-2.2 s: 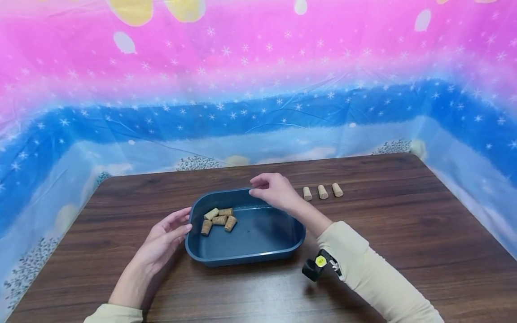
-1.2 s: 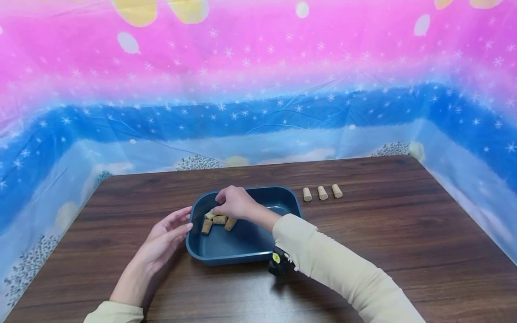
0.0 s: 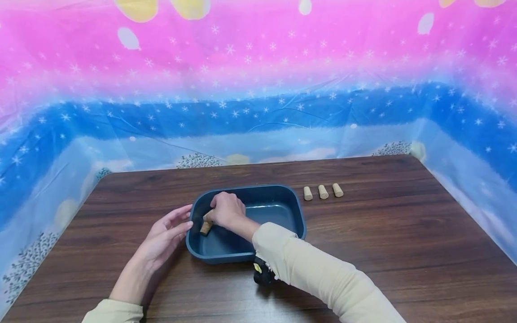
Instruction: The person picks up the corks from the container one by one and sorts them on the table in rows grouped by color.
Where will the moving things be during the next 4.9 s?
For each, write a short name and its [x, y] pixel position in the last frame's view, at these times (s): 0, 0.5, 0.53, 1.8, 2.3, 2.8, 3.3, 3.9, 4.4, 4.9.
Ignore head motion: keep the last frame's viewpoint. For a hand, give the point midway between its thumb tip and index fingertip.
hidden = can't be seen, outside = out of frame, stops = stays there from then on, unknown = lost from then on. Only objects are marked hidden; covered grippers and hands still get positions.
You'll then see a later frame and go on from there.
light beige cork: [208, 216] [208, 213] [208, 213] [232, 193] [248, 184] [273, 176] [298, 171] [330, 172] [346, 180] [352, 186]
right hand: [206, 209] [204, 213] [204, 214] [228, 188] [244, 179] [266, 171] [291, 166] [322, 168] [337, 175] [344, 181]

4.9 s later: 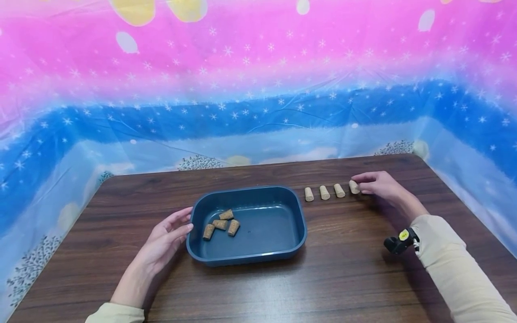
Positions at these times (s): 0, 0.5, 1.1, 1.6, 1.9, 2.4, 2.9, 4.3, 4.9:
right hand: [345, 181] [347, 184] [348, 185] [347, 184] [345, 184] [343, 185] [344, 185] [315, 173] [253, 187]

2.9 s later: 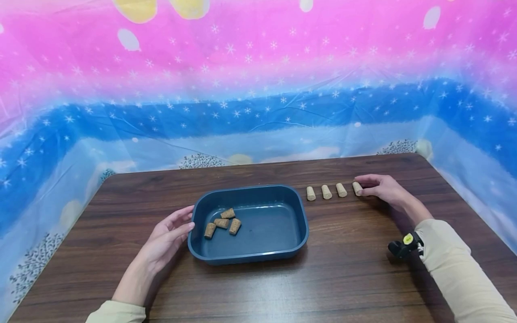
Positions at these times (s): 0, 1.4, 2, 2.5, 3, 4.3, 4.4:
right hand: [346, 184] [317, 173] [255, 186] [230, 208] [231, 222] [231, 226] [232, 222]

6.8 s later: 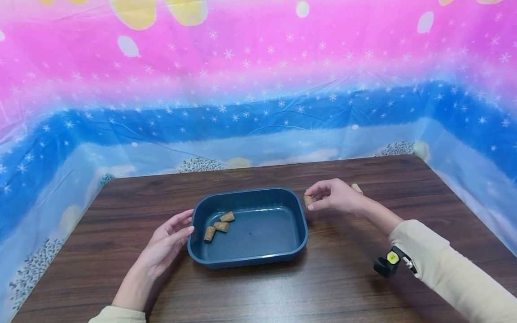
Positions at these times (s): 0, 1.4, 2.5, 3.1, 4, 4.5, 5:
brown cork: [309, 201] [315, 221] stops
right hand: [301, 199] [305, 216] [306, 216] [311, 202] [254, 190] [228, 206] [221, 214]

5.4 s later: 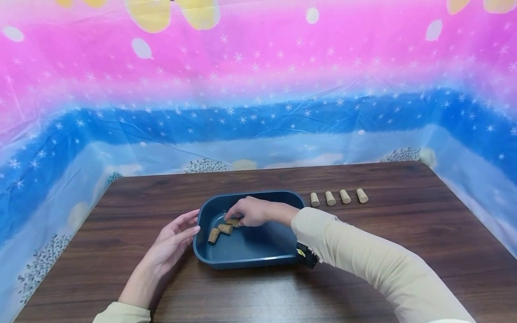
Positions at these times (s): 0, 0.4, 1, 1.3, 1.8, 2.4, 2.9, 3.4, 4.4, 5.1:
brown cork: [233, 222] [235, 227] [241, 220] [245, 210] [259, 202] [283, 195] [306, 199] [326, 206] [339, 222] [338, 223]
right hand: [228, 218] [228, 223] [234, 216] [240, 206] [253, 199] [276, 194] [298, 197] [317, 204] [329, 217] [329, 218]

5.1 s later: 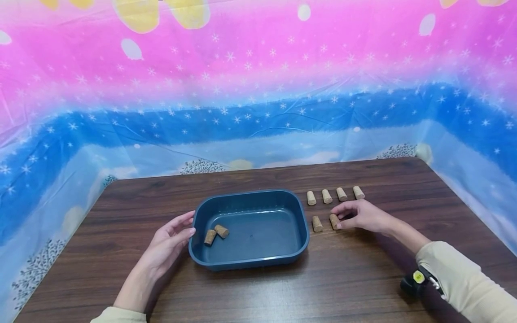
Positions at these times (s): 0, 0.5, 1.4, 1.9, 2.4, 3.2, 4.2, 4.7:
right hand: [326, 216] [326, 216] [317, 199] [283, 201] [250, 205] [215, 218] [216, 229] [216, 224]

